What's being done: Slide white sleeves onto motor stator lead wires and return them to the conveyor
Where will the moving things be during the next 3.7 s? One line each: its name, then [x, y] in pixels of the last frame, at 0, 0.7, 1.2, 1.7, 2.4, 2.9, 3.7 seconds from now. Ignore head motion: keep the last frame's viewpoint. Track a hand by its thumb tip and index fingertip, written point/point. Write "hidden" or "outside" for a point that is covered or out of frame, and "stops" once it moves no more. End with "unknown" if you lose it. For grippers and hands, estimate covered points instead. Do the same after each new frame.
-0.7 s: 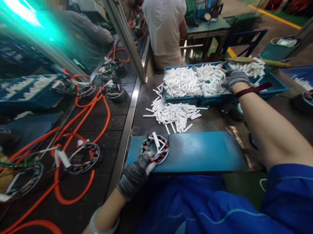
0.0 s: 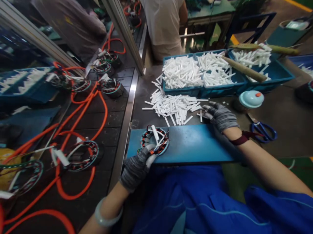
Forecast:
motor stator with lead wires: [155, 140] [147, 143] [146, 148] [152, 148] [153, 142] [150, 149] [148, 147]
thin white sleeve: hidden [177, 133] [166, 145] [167, 151] [169, 143] [171, 147] [172, 149]
thin white sleeve: hidden hidden hidden hidden hidden [185, 129] [169, 143]
left hand: [152, 153]/[153, 145] [154, 154]/[158, 147] [154, 152]/[156, 145] [156, 155]/[161, 148] [155, 153]/[158, 146] [159, 157]/[159, 145] [159, 160]/[164, 148]
right hand: [204, 112]/[203, 108] [177, 141]/[172, 135] [167, 147]/[161, 145] [163, 152]/[163, 154] [220, 122]/[214, 121] [186, 129]/[183, 126] [167, 145]/[172, 146]

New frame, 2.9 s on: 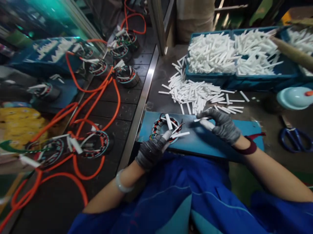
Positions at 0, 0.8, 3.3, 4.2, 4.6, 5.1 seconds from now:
motor stator with lead wires: [166, 130] [163, 129] outside hidden hidden hidden
motor stator with lead wires: [96, 144] [96, 144] [154, 130] [175, 122] [173, 131] [176, 132]
thin white sleeve: [201, 120] [181, 130] hidden hidden hidden hidden
left hand: [168, 141]/[170, 131] [167, 145]/[174, 134] [165, 117]/[167, 113] [164, 130]/[166, 131] [173, 129]/[170, 118] [173, 129]/[173, 127]
right hand: [202, 120]/[200, 116] [179, 132]/[183, 134] [201, 134]/[196, 135] [181, 124]/[180, 123] [186, 125]/[181, 122] [178, 130]/[171, 125]

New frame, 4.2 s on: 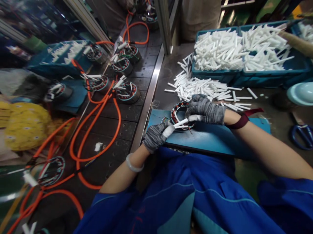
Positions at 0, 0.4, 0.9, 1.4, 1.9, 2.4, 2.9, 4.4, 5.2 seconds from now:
motor stator with lead wires: [183, 116] [183, 125] [184, 127] [184, 126] [186, 126] [178, 123] [177, 121] [175, 121] [179, 121]
wide white sleeve: [181, 123] [183, 126] [180, 124] [179, 126] [184, 126] [182, 119] [180, 112] [181, 116] [181, 111]
thin white sleeve: hidden hidden hidden hidden hidden hidden [225, 104] [189, 125] [196, 116]
left hand: [171, 126]/[172, 128] [179, 125]/[176, 115] [179, 126]/[179, 124] [178, 127]/[178, 127] [186, 137]/[181, 117] [187, 137]/[176, 113] [171, 134]/[173, 126] [171, 137]/[177, 128] [182, 134]/[186, 127]
right hand: [187, 120]/[186, 120] [192, 121]/[188, 118] [185, 126]/[178, 121] [184, 125]/[180, 124] [213, 114]/[211, 109] [210, 109]/[208, 107] [222, 110]/[225, 107] [192, 118]/[193, 128] [214, 121]/[212, 116]

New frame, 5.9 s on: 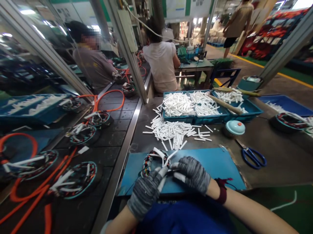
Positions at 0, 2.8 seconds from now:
motor stator with lead wires: [156, 165] outside
right hand: [174, 172]/[170, 169] [186, 159]/[184, 154]

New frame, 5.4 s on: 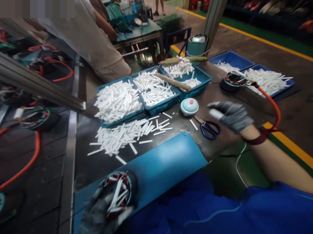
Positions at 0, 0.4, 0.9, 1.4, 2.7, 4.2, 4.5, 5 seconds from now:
motor stator with lead wires: [117, 193] [114, 199] [118, 195] [112, 207] [116, 208] [121, 201] [107, 202] [105, 206]
wide white sleeve: hidden hidden [114, 155] [94, 211] [114, 199] [119, 197] [112, 196] [101, 194]
thin white sleeve: hidden hidden hidden hidden hidden hidden [130, 174] [118, 205]
left hand: [122, 200]/[120, 191] [118, 214]/[105, 202] [107, 199]/[113, 188] [99, 207]/[107, 194] [100, 218]/[112, 204] [124, 219]/[108, 199] [129, 205]/[95, 196] outside/[108, 221]
right hand: [209, 108]/[207, 104] [181, 126]/[187, 127] [113, 153]/[106, 144] [97, 203]/[98, 200] [107, 210]/[110, 203] [172, 128]/[175, 126] [138, 172]/[132, 165] [118, 209]/[121, 197]

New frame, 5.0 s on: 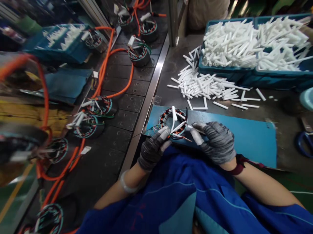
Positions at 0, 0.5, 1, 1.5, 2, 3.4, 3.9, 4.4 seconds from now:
motor stator with lead wires: [173, 122] [173, 122] [174, 121] [173, 121] [174, 119] [174, 120] [128, 147] [59, 175]
wide white sleeve: [174, 114] [175, 113] [179, 110] [178, 109] [178, 107] [181, 109] [129, 132] hidden
thin white sleeve: [191, 127] [181, 123] [186, 122] [187, 122] [195, 116] [195, 119] [143, 132] hidden
thin white sleeve: hidden hidden hidden hidden [238, 101] [190, 131] [143, 141] hidden
left hand: [166, 141]/[172, 132] [169, 139]/[172, 130] [173, 133]/[177, 123] [173, 134]/[179, 124] [180, 131]/[184, 124] [181, 134]/[179, 120] [136, 154]/[132, 144] [82, 157]/[73, 158]
right hand: [193, 129]/[193, 125] [186, 123]/[184, 121] [190, 123]/[191, 123] [190, 112]/[195, 131] [241, 106]/[243, 102] unknown

